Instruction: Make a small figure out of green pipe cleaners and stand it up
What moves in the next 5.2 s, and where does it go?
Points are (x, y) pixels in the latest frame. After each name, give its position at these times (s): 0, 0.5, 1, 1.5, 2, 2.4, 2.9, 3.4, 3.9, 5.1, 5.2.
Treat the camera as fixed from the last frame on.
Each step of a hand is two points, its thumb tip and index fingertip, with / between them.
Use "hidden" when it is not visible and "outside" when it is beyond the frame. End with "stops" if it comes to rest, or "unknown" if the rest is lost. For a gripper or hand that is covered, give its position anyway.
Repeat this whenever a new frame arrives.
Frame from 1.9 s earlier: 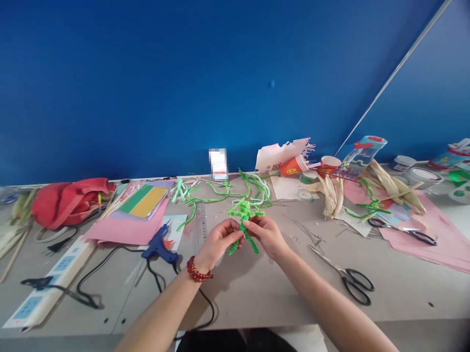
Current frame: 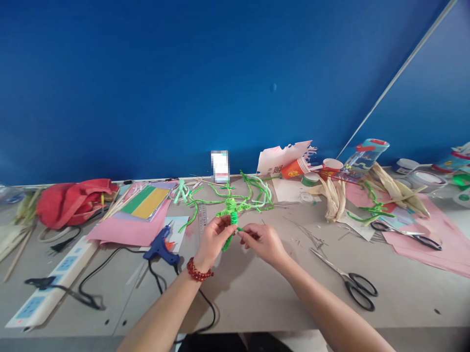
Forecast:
bright green pipe cleaner figure: (234, 218) (235, 218) (244, 228) (240, 232) (240, 235) (237, 237) (239, 234) (243, 226) (243, 231) (237, 223) (237, 222)
left hand: (237, 225)/(232, 220) (237, 225)/(234, 221) (244, 233)/(240, 226) (237, 227)/(238, 222) (236, 228)/(235, 232) (226, 223)/(235, 217) (236, 228)/(238, 222) (244, 232)/(242, 230) (242, 234)/(244, 234) (239, 228)/(238, 224) (239, 227)/(237, 223)
right hand: (239, 233)/(241, 242) (239, 233)/(242, 240) (244, 229)/(247, 232) (240, 234)/(246, 241) (240, 236)/(244, 242) (238, 240)/(242, 244) (241, 234)/(241, 238) (248, 225)/(246, 233) (246, 234)/(245, 236) (243, 230)/(245, 225) (242, 231)/(243, 229)

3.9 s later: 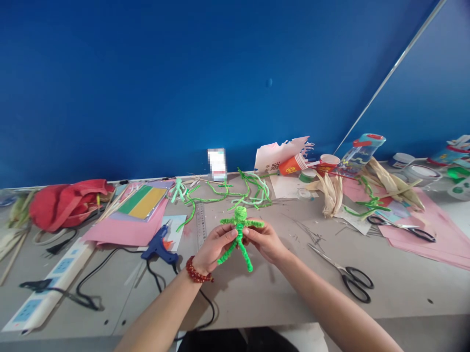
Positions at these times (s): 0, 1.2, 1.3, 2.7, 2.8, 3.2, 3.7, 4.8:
bright green pipe cleaner figure: (240, 229) (234, 221) (234, 220) (234, 218) (234, 218) (237, 221) (239, 227) (237, 229)
left hand: (239, 231)/(241, 232) (237, 226)/(235, 221) (236, 225)/(234, 221) (236, 224)/(234, 220) (235, 224)/(234, 220) (240, 229)/(237, 221) (232, 223)/(233, 221) (236, 226)/(235, 222)
right hand: (243, 231)/(243, 233) (240, 227)/(243, 223) (239, 228)/(241, 226) (238, 229)/(240, 231) (238, 229)/(240, 231) (243, 224)/(244, 222) (240, 229)/(244, 227) (238, 229)/(242, 230)

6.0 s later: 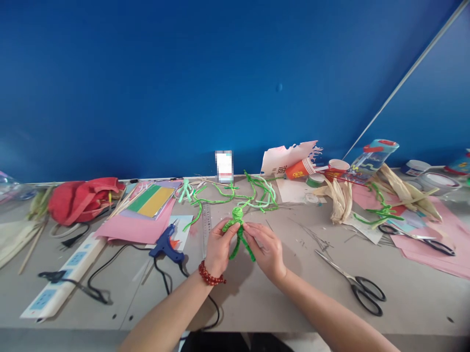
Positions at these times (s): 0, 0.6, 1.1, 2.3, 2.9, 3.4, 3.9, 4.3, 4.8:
bright green pipe cleaner figure: (239, 228) (238, 226) (242, 227) (246, 227) (246, 224) (247, 222) (246, 222) (250, 220) (251, 217)
left hand: (240, 224)/(237, 223) (238, 223)/(235, 220) (243, 226)/(239, 222) (240, 225)/(241, 226) (244, 230)/(242, 222) (247, 230)/(246, 223) (247, 229)/(245, 221) (247, 231)/(246, 225) (188, 183)/(187, 187)
right hand: (249, 234)/(240, 229) (248, 230)/(245, 223) (252, 225)/(246, 223) (249, 226)/(249, 229) (250, 227)/(252, 215) (250, 227)/(252, 217) (246, 234)/(247, 222) (249, 230)/(250, 221) (250, 228)/(251, 223)

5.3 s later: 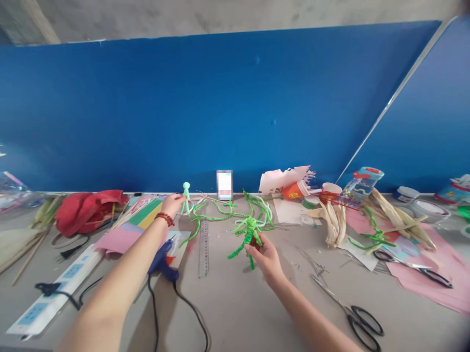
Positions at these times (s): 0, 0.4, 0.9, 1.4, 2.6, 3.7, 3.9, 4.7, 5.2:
bright green pipe cleaner figure: (249, 235) (255, 232) (263, 233) (250, 240) (248, 240) (241, 246) (241, 245) (248, 240) (246, 239)
pale mint pipe cleaner figure: (187, 198) (219, 226) (229, 238) (237, 244) (236, 244) (235, 238) (235, 237) (241, 242) (238, 240)
left hand: (189, 195)/(188, 200) (221, 231)/(224, 229) (229, 246)/(231, 240) (234, 246)/(234, 242) (232, 243)/(234, 241) (236, 244)/(235, 238) (236, 245)/(236, 239) (238, 247)/(237, 242) (237, 245)/(234, 244)
right hand: (247, 245)/(249, 242) (252, 241)/(255, 237) (262, 243)/(260, 235) (249, 250)/(247, 240) (249, 249)/(249, 240) (242, 255)/(240, 249) (243, 253)/(241, 247) stops

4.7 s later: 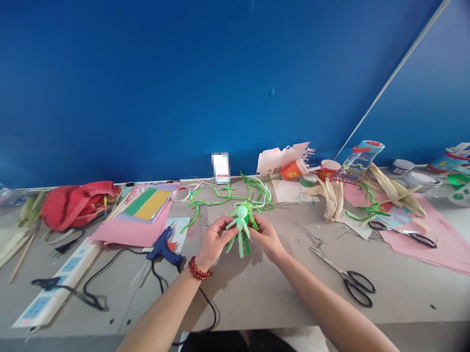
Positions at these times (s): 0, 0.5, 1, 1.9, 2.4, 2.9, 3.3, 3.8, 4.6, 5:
bright green pipe cleaner figure: (248, 221) (245, 221) (244, 219) (175, 178) (181, 176) (181, 170) (185, 172) stops
pale mint pipe cleaner figure: (241, 224) (238, 222) (236, 223) (170, 181) (177, 179) (175, 172) (179, 174) stops
left hand: (238, 229)/(236, 224) (237, 227)/(233, 226) (241, 230)/(238, 230) (178, 183)/(174, 185) (181, 182)/(177, 181) (181, 176)/(179, 174) (185, 178)/(181, 177) (181, 175)/(180, 177) unknown

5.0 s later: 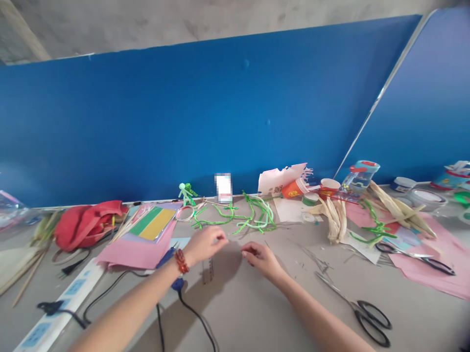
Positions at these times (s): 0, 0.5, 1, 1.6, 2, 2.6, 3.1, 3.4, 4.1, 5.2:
bright green pipe cleaner figure: (189, 194) (189, 194) (189, 194) (189, 194) (189, 194) (192, 193) (194, 181) (234, 248) (246, 266) (244, 265)
green pipe cleaner strand: (243, 224) (248, 224) (260, 246) (260, 271) (260, 269) (260, 269) (260, 269) (260, 269) hidden hidden
left hand: (225, 237)/(223, 239) (244, 227)/(245, 231) (252, 253)/(250, 253) (252, 272)/(252, 273) (216, 215)/(218, 218) (192, 188)/(190, 187) (192, 176)/(189, 175) (233, 231)/(231, 225) (244, 251)/(243, 245) (244, 259)/(243, 254)
right hand: (244, 253)/(241, 254) (251, 243)/(248, 237) (257, 243)/(253, 225) (255, 242)/(247, 236) (259, 239)/(254, 224) (262, 238)/(261, 218) (259, 238)/(257, 224) (254, 252)/(251, 233) (253, 254)/(250, 251) (252, 258)/(252, 259)

